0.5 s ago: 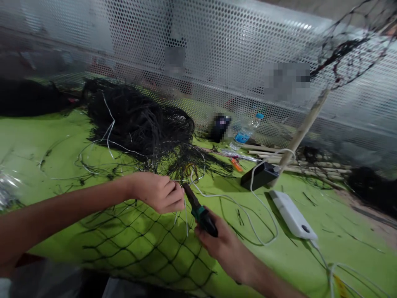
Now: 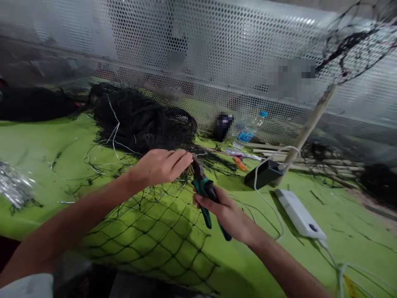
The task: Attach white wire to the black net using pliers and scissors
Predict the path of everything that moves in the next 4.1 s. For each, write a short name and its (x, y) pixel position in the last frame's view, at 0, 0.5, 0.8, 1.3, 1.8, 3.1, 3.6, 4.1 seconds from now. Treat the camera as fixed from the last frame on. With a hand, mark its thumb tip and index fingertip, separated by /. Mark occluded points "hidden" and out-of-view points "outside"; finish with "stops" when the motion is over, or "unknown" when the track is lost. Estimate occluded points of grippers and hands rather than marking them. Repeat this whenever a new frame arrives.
green-handled pliers: (203, 187) (199, 191) (196, 193) (195, 193) (194, 187) (192, 196) (194, 195) (214, 214)
white wire hoop: (192, 159) (189, 142) (196, 151) (197, 162) (194, 159) (193, 180) (188, 178) (179, 173)
black mesh net: (158, 228) (169, 219) (170, 216) (172, 217) (170, 218) (167, 215) (160, 220) (149, 237)
left hand: (186, 159)/(188, 156) (175, 147)/(174, 151) (178, 148)/(178, 148) (184, 155)/(182, 162) (187, 160)/(184, 161) (184, 163)/(177, 171) (179, 164)/(175, 165) (183, 170)/(177, 176)
right hand: (194, 194)/(196, 197) (189, 197)/(186, 181) (186, 197)/(182, 182) (186, 200)/(183, 186) (184, 197)/(184, 197) (183, 204)/(182, 205) (185, 204)/(186, 206) (199, 223)/(211, 234)

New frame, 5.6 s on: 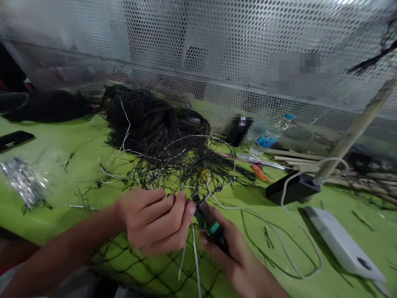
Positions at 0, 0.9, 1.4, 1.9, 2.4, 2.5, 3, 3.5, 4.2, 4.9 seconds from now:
green-handled pliers: (212, 226) (211, 229) (231, 214) (248, 201) (238, 183) (238, 183) (225, 172) (241, 185) stops
white wire hoop: (195, 166) (198, 172) (182, 163) (180, 159) (167, 151) (169, 153) (184, 132) (209, 139) (231, 118) (281, 189)
black mesh net: (161, 261) (162, 268) (153, 255) (159, 248) (160, 238) (162, 241) (158, 274) (186, 225) (177, 240) (204, 274)
left hand: (186, 208)/(188, 212) (191, 216)/(182, 218) (192, 199)/(192, 197) (169, 156)/(173, 154) (150, 135)/(150, 152) (152, 135)/(151, 151) (159, 102)/(164, 111) (200, 128)/(204, 134) (205, 123)/(212, 110) (186, 231)/(200, 202)
right hand: (201, 231)/(194, 203) (202, 227)/(199, 210) unknown

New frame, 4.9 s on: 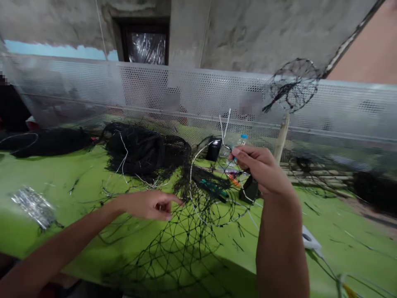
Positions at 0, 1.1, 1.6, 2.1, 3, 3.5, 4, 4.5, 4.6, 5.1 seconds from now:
white wire hoop: (220, 182) (209, 188) (191, 160) (195, 160) (203, 154) (167, 159) (174, 149) (191, 154) (193, 152) (191, 159)
black mesh net: (183, 240) (190, 245) (185, 233) (186, 234) (180, 235) (157, 222) (166, 221) (179, 218) (181, 219) (184, 221)
left hand: (173, 222)/(183, 203) (190, 142)/(194, 147) (168, 120)/(169, 125) (180, 139)/(177, 131) (190, 159)/(195, 153) (162, 138)/(162, 141) (154, 134)/(153, 146) (180, 155)/(181, 154) (181, 150)/(182, 155) (178, 157)/(182, 157)
right hand: (230, 149)/(229, 160) (229, 150)/(230, 162) (226, 152)/(213, 150) (215, 156)/(208, 161) (209, 156)/(207, 147) (196, 177)/(200, 184) (195, 162)/(198, 148) (204, 159)/(202, 138) (206, 159)/(207, 136) (208, 155)/(207, 158)

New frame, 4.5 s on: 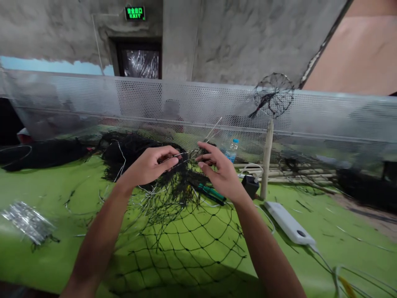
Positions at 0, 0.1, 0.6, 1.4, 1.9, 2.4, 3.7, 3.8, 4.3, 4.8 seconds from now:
white wire hoop: (188, 157) (189, 156) (188, 163) (187, 160) (189, 163) (196, 172) (191, 173) (190, 172) (190, 175) (193, 179)
black mesh net: (180, 219) (181, 219) (184, 222) (181, 218) (183, 219) (187, 223) (187, 219) (186, 219) (181, 226) (184, 231)
left hand: (178, 159)/(179, 157) (179, 153)/(179, 159) (175, 161)/(179, 161) (182, 154)/(182, 154) (184, 156)/(186, 162) (196, 172)/(195, 178) (192, 170)/(189, 177) (192, 169)/(186, 178) (196, 167)/(195, 174) (195, 156)/(189, 175)
right hand: (200, 162)/(197, 142) (202, 161)/(201, 140) (203, 158)/(202, 161) (200, 164)/(196, 164) (199, 170)/(193, 170) (199, 166)/(196, 167) (192, 171)/(198, 179) (191, 170)/(196, 176) (191, 164)/(192, 171) (193, 157)/(194, 170)

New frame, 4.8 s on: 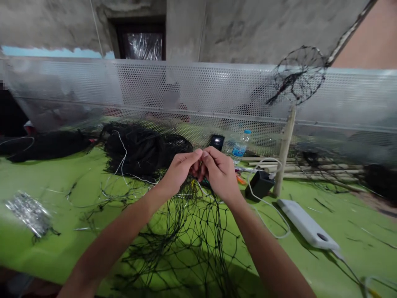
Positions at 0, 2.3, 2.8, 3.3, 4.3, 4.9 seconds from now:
white wire hoop: (200, 175) (200, 179) (273, 185) (276, 189) (226, 160) (214, 156)
black mesh net: (189, 236) (190, 235) (247, 268) (253, 278) (211, 241) (199, 235)
right hand: (201, 149)/(201, 165) (198, 152)/(200, 167) (260, 151)/(252, 168) (263, 155)/(255, 173) (234, 142)/(229, 150) (219, 152)/(214, 159)

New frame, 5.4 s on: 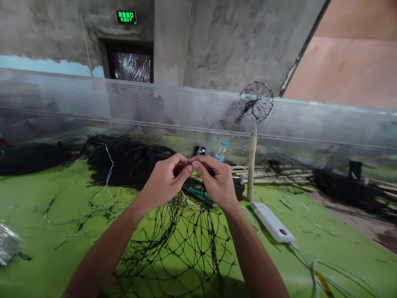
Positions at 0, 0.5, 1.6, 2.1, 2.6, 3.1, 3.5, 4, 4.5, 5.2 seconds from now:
white wire hoop: (190, 167) (183, 169) (173, 178) (170, 176) (176, 178) (174, 175) (173, 177) (176, 171) (169, 175) (170, 175)
black mesh net: (180, 238) (176, 240) (167, 232) (168, 235) (171, 238) (169, 239) (167, 239) (170, 239) (164, 238) (163, 240)
left hand: (193, 167)/(190, 168) (186, 159)/(187, 161) (177, 156)/(175, 163) (175, 154)/(174, 161) (181, 160)/(181, 160) (176, 154)/(176, 158) (177, 154)/(176, 158) (181, 153)/(180, 154) (175, 157)/(174, 160) (176, 156)/(175, 159)
right hand: (193, 162)/(189, 165) (180, 172)/(182, 181) (180, 183)/(167, 180) (180, 181)/(166, 177) (184, 179)/(171, 182) (186, 179)/(171, 175) (170, 178)/(171, 180) (176, 173)/(176, 180) (169, 179)/(177, 190) (167, 177)/(174, 190)

